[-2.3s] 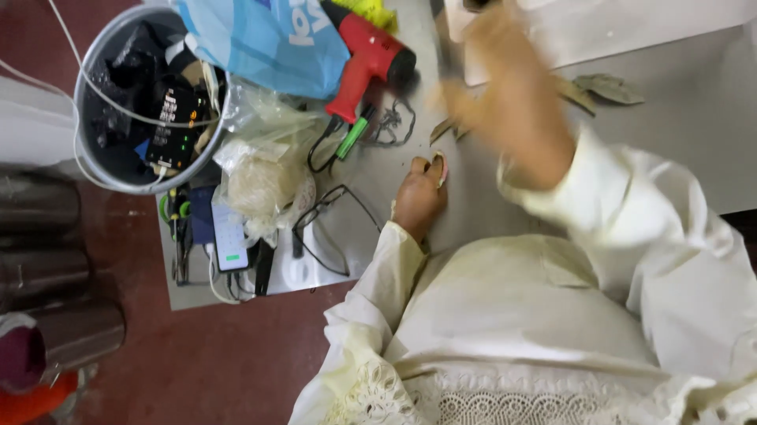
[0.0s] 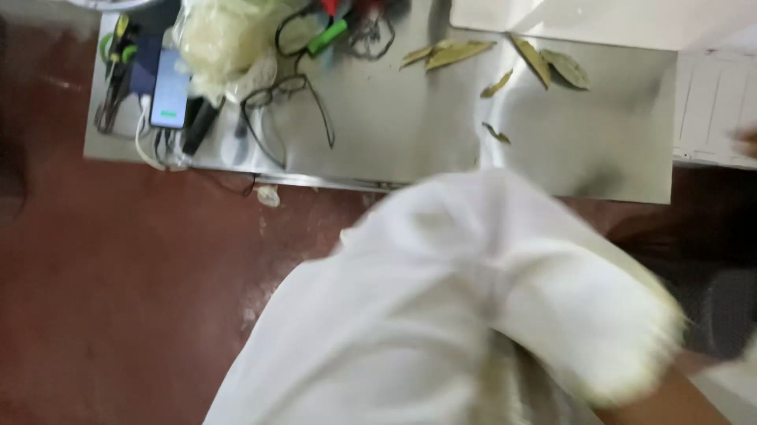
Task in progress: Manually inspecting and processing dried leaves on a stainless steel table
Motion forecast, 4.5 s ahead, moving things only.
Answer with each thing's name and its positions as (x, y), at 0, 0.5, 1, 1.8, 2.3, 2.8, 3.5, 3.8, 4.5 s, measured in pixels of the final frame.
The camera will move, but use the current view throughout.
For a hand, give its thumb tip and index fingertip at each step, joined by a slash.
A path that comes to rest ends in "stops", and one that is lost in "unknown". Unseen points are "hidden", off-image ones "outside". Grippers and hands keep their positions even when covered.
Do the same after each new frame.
pink, red and cream cloth: hidden (391, 99) (393, 102) (434, 79) (428, 80) (424, 90) (399, 117) (358, 124) (354, 130)
broad olive-brown dried leaf: (531, 59) (524, 48) (518, 64) (454, 83) (445, 74) (445, 91) (432, 110) (429, 114) (429, 115)
left hand: (525, 290)/(623, 248) (392, 115)/(411, 104) (398, 101)/(409, 105) (450, 73)/(451, 56) (447, 81)/(444, 56) (439, 87)/(439, 68) (407, 86)/(408, 82) (426, 131)/(422, 127) (415, 137)/(419, 130)
right hand: (682, 80)/(668, 75) (543, 74)/(534, 64) (529, 79)/(538, 66) (461, 110)/(471, 102) (437, 99)/(451, 87) (453, 107)/(447, 92) (444, 120)/(431, 99) (436, 130)/(424, 104) (434, 133)/(432, 90)

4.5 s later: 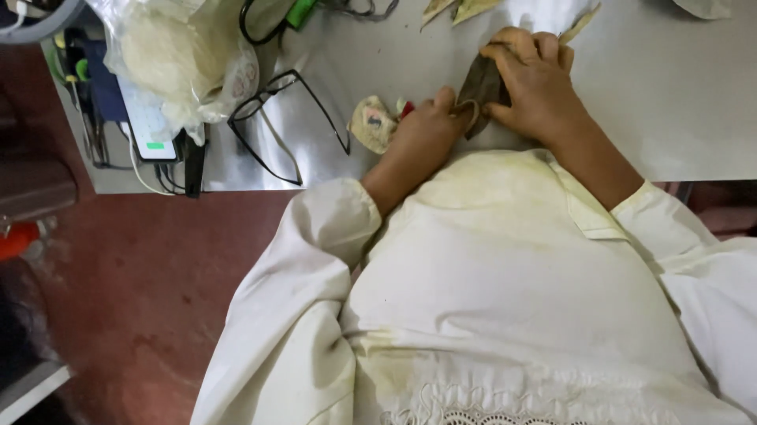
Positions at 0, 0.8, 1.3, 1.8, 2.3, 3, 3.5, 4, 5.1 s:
pink, red and cream cloth: (381, 122) (392, 97) (376, 90) (393, 116) (368, 100) (385, 100) (377, 87) (350, 89) (365, 92)
broad olive-brown dried leaf: (481, 89) (487, 95) (483, 85) (488, 91) (471, 82) (479, 83) (483, 85) (502, 47) (461, 79)
left hand: (462, 120)/(467, 108) (494, 62)/(493, 40) (482, 51)/(484, 43) (461, 133)/(480, 115) (453, 90)/(450, 82) (444, 94)/(452, 83) (457, 82)/(470, 72) (418, 66)/(420, 26) (436, 84)/(448, 66)
right hand: (488, 111)/(483, 47) (488, 105)/(492, 33) (494, 113)/(486, 46) (486, 84)/(509, 44) (497, 112)/(485, 98) (493, 114)/(489, 69) (496, 116)/(497, 72) (547, 79)/(546, 71) (474, 124)/(465, 110)

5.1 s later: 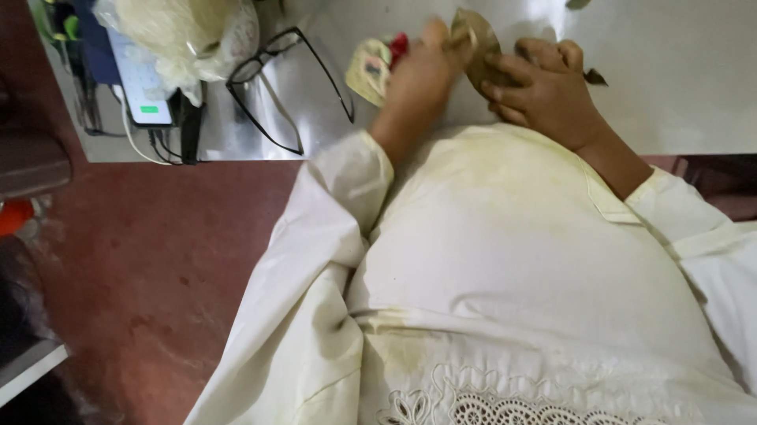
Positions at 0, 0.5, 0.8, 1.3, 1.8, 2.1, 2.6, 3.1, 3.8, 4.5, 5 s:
pink, red and cream cloth: (376, 66) (367, 69) (368, 65) (390, 73) (382, 63) (389, 58) (407, 73) (365, 51) (396, 88) (398, 83) (401, 81)
broad olive-brown dried leaf: (480, 53) (481, 51) (483, 51) (482, 47) (487, 56) (491, 57) (481, 46) (485, 52) (502, 56) (501, 42) (509, 54)
left hand: (452, 59)/(466, 40) (430, 62)/(458, 45) (468, 43)/(443, 43) (464, 70)/(481, 56) (474, 62)/(485, 39) (500, 36)/(477, 34) (480, 71)/(484, 68) (461, 16)/(440, 17) (477, 110)/(483, 103) (479, 81)/(487, 81) (486, 86)/(497, 70)
right hand: (491, 103)/(483, 87) (491, 100)/(483, 87) (497, 101)/(486, 87) (505, 97)/(493, 91) (504, 97)/(493, 89) (518, 94)/(483, 78) (512, 93)/(501, 94) (507, 95)/(495, 87) (515, 67)/(504, 45) (510, 80)/(517, 47) (506, 81)/(526, 51)

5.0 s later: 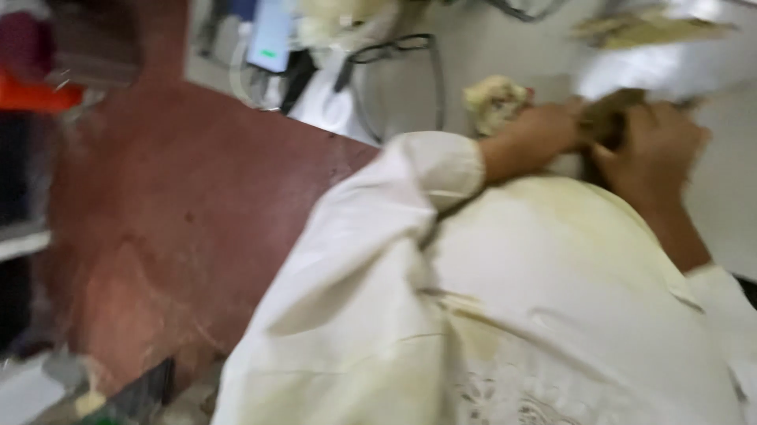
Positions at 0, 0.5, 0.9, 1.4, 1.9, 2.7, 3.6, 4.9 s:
pink, red and cream cloth: (497, 104) (491, 102) (491, 94) (481, 76) (494, 87) (491, 77) (487, 71) (486, 85)
broad olive-brown dried leaf: (612, 116) (606, 116) (579, 114) (576, 118) (582, 109) (575, 116) (576, 113) (588, 104)
left hand: (576, 137)/(592, 127) (560, 127)/(577, 114) (562, 118)/(577, 93) (587, 90)/(574, 88) (583, 118)/(586, 112) (601, 92)/(577, 81) (597, 81)/(572, 77) (549, 107)/(577, 99)
right hand: (597, 139)/(629, 119) (598, 127)/(637, 124) (591, 161)/(581, 140) (590, 154)/(581, 130) (601, 157)/(582, 130) (595, 153)/(582, 121) (593, 147)/(582, 121) (591, 145)/(592, 120)

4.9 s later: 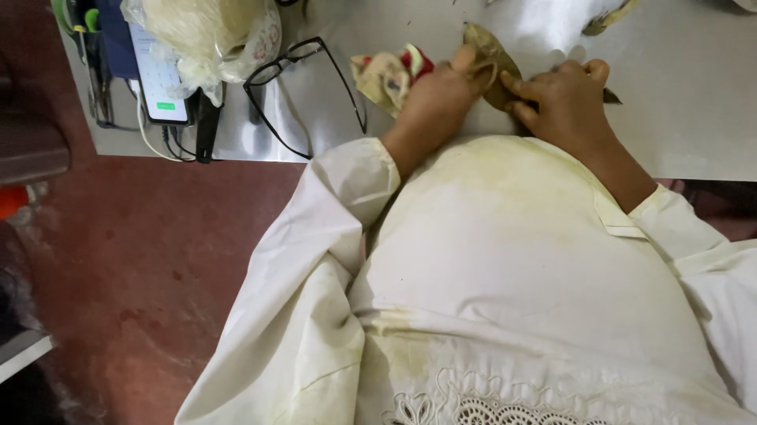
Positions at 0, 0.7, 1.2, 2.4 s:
pink, red and cream cloth: (393, 77) (443, 48) (410, 82) (406, 83)
broad olive-brown dried leaf: (494, 66) (499, 68) (512, 73) (496, 53)
left hand: (459, 79)/(483, 64) (454, 30)/(482, 15) (481, 90)/(494, 71) (480, 86)/(489, 69)
right hand: (511, 104)/(504, 79) (509, 108)/(511, 77) (498, 111)/(504, 86) (493, 101)/(503, 87)

